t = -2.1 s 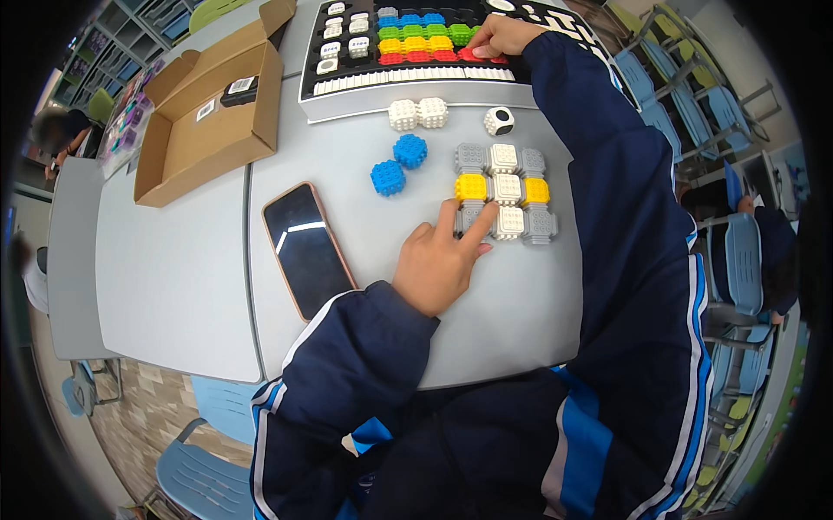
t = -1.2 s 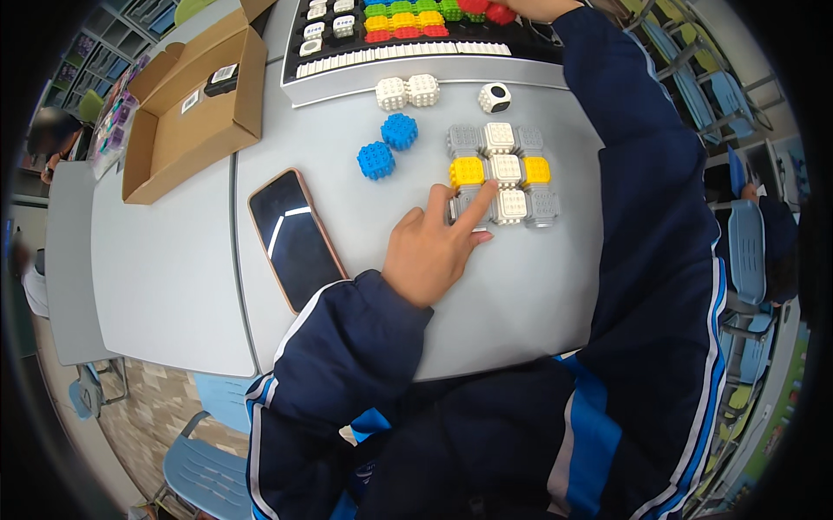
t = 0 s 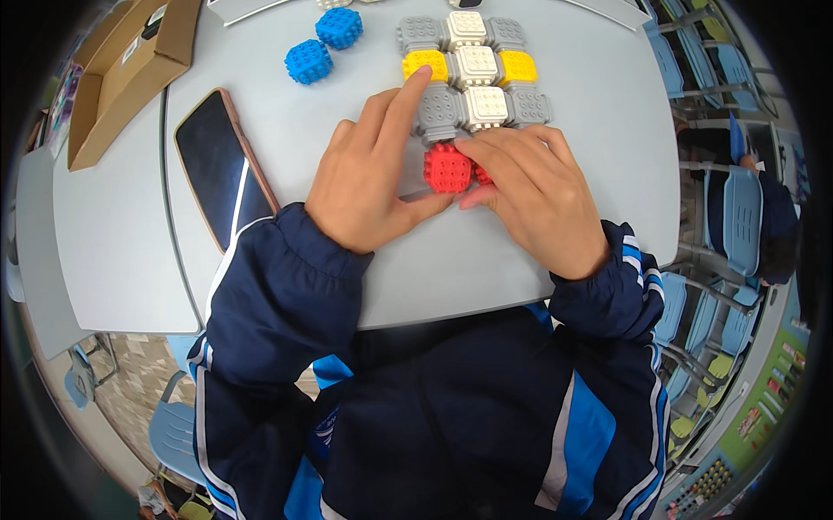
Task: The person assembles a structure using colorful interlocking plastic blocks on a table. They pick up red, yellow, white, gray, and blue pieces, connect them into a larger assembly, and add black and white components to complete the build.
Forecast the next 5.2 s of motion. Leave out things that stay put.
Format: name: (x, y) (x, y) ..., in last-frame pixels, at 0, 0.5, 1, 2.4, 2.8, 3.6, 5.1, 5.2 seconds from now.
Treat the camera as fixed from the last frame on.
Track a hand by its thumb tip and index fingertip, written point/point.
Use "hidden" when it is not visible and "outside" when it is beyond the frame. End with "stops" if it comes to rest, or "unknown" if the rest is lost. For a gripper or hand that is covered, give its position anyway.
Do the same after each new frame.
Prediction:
gray, white and yellow block assembly: (475, 65) (475, 65) (475, 65) (472, 69) (477, 72) (477, 76) (472, 88) (472, 87)
red studded cube: (448, 169) (444, 166) (427, 167) (424, 177) (422, 175) (434, 175) (432, 190) (433, 187)
red studded cube: (483, 173) (494, 169) (527, 159) (523, 167) (522, 169) (521, 174) stops
left hand: (440, 193)/(431, 74) (449, 195)/(453, 107) (430, 197)/(430, 131) (418, 204)/(432, 100) (421, 202)/(440, 106) (429, 205)/(439, 103) (428, 220)/(436, 124) (430, 216)/(436, 120)
right hand: (471, 194)/(467, 145) (508, 204)/(489, 161) (527, 194)/(541, 138) (522, 185)/(504, 93) (514, 182)/(506, 98) (519, 190)/(505, 104) (509, 211)/(502, 113) (510, 211)/(502, 106)

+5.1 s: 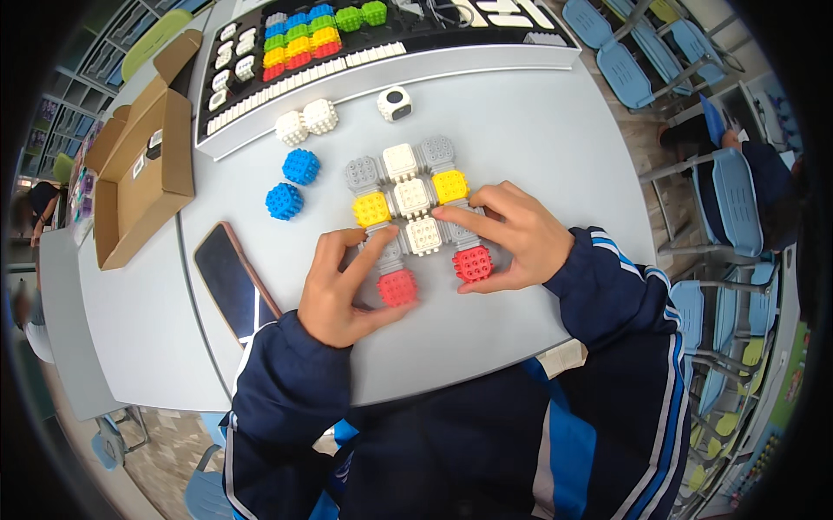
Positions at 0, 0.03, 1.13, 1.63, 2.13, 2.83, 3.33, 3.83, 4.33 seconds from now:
left hand: (405, 306)/(392, 231) (405, 303)/(391, 227) (416, 303)/(383, 212) (410, 302)/(378, 213) (414, 301)/(363, 205) (411, 293)/(369, 205) stops
right hand: (472, 287)/(442, 210) (473, 287)/(441, 205) (436, 22)/(420, 6) (416, 4)/outside (416, 5)/(429, 1) (428, 16)/(418, 3) (424, 9)/outside (407, 13)/outside (413, 0)/outside

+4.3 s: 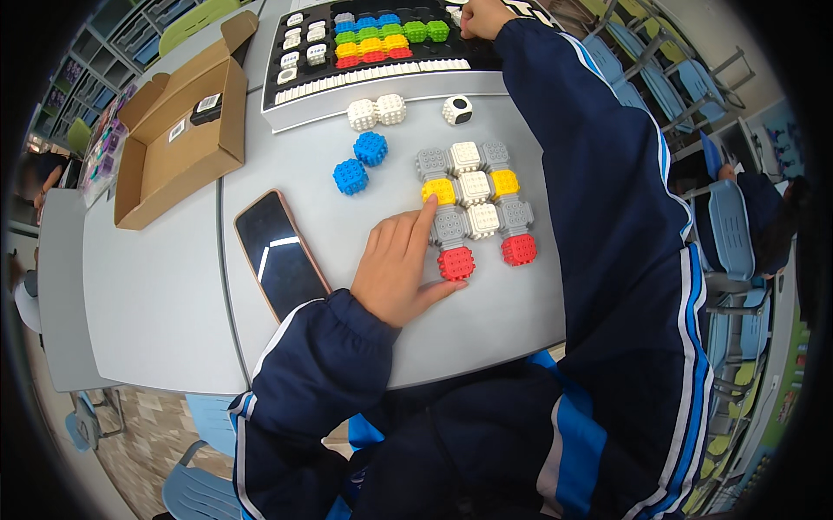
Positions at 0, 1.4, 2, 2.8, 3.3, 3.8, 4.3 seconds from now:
small gray studded piece: hidden hidden (467, 39) (468, 41) (474, 18) (472, 27) (468, 33)
left hand: (455, 284)/(430, 196) (453, 283)/(429, 196) (449, 285)/(430, 198) (444, 296)/(425, 205) stops
right hand: (457, 31)/(458, 28) (471, 49)/(468, 44) (531, 138)/(523, 128) (464, 45)/(470, 28) (485, 26)/(484, 22) (485, 23)/(467, 20) (478, 25)/(459, 26)

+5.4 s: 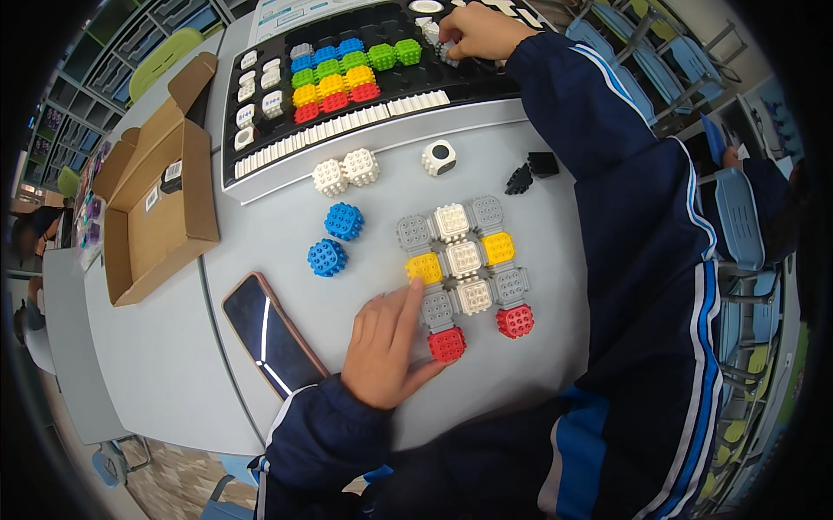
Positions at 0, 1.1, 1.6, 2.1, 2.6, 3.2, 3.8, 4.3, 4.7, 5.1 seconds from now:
gray, white and yellow block assembly: (463, 257) (463, 257) (463, 257) (454, 255) (454, 258) (457, 260) (460, 257) (459, 261) (460, 268) (481, 271)
red studded cube: (446, 344) (446, 344) (446, 344) (442, 339) (438, 337) (436, 335) (429, 326) (413, 323) (415, 326) (433, 318)
red studded cube: (515, 321) (515, 321) (515, 321) (512, 316) (513, 320) (518, 322) (516, 319) (509, 328) (512, 335) (540, 336)
black wedge block: (519, 179) (519, 179) (513, 181) (522, 246) (526, 255) (530, 269) (532, 270) (530, 283) (526, 290) (552, 284)
right hand: (447, 54)/(443, 37) (458, 36)/(451, 28) (517, 184)/(509, 161) (539, 242)/(518, 238) (523, 263)/(518, 231) (516, 291)/(526, 245) (517, 284)/(510, 240) (521, 276)/(509, 249) (520, 277)/(505, 253) (536, 199)/(534, 164)

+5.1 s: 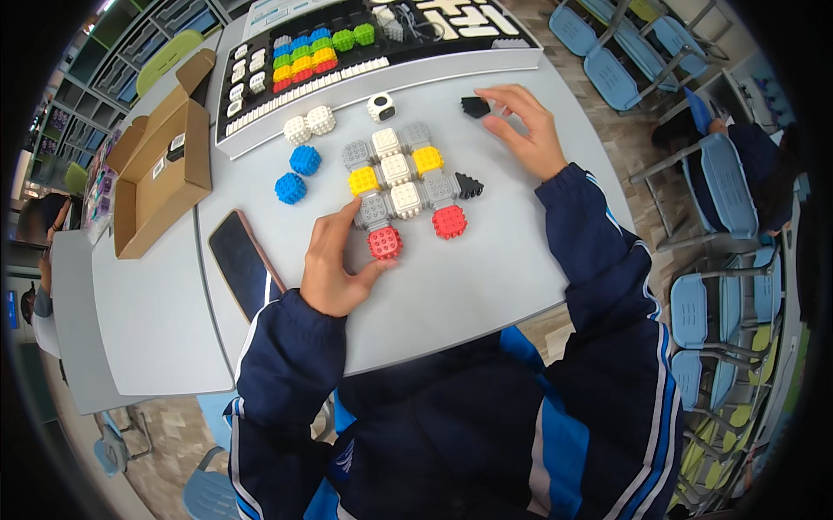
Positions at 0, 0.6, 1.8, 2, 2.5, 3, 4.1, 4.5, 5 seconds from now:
red studded cube: (384, 243) hidden (398, 243) (399, 243) (397, 245) (395, 244) (399, 251) (399, 254) (396, 261)
black wedge block: (475, 107) (382, 270) (352, 223) (353, 226) (353, 226) (355, 230) (354, 233) (355, 239) (355, 243)
left hand: (388, 265)/(357, 200) (380, 288)/(365, 258) (364, 238)/(349, 212) (363, 243)/(349, 215) (363, 244)/(350, 215) (367, 250)/(353, 223) (362, 248)/(348, 223) (366, 253)/(348, 230) (365, 257)/(351, 230)
right hand: (478, 139)/(470, 107) (387, 294)/(379, 255) (478, 207)/(461, 173) (476, 205)/(462, 174) (475, 207)/(460, 177) (479, 212)/(465, 182) (477, 207)/(459, 177) (475, 210)/(459, 180) (476, 221)/(460, 189)

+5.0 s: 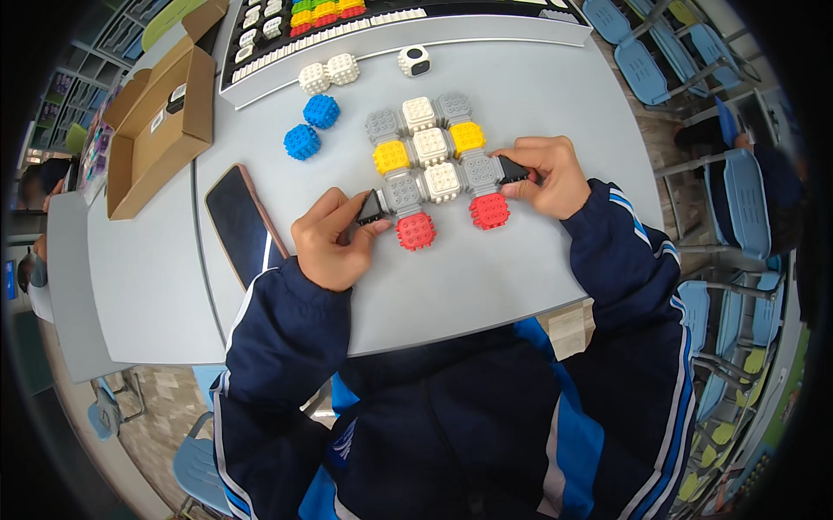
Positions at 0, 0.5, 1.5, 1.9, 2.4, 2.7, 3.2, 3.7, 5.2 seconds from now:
gray, white and yellow block assembly: (431, 146) (432, 151) (431, 210) (421, 181) (425, 177) (425, 177) (425, 177) (425, 177) (415, 192)
red studded cube: (415, 231) (419, 238) (409, 299) (407, 271) (406, 265) (406, 265) (406, 265) (406, 265) (401, 280)
red studded cube: (489, 211) (491, 216) (485, 277) (481, 244) (481, 246) (481, 246) (481, 246) (481, 246) (476, 257)
black wedge block: (512, 170) (512, 174) (512, 234) (505, 200) (507, 204) (507, 204) (507, 204) (507, 204) (498, 215)
black wedge block: (371, 208) (374, 215) (366, 270) (362, 245) (362, 240) (362, 240) (362, 240) (362, 240) hidden
left hand: (380, 224)/(367, 193) (386, 230)/(373, 198) (363, 285)/(366, 250) (359, 265)/(358, 228) (254, 227)/(249, 193) (260, 226)/(256, 201) (255, 229)/(254, 193) (339, 236)/(329, 170) (369, 222)/(349, 167)
right hand: (506, 196)/(492, 160) (506, 203)/(492, 167) (526, 243)/(510, 220) (509, 220)/(500, 192) (511, 240)/(500, 192) (513, 234)/(501, 191) (515, 227)/(501, 186) (542, 148)/(506, 108) (469, 175)/(445, 143)

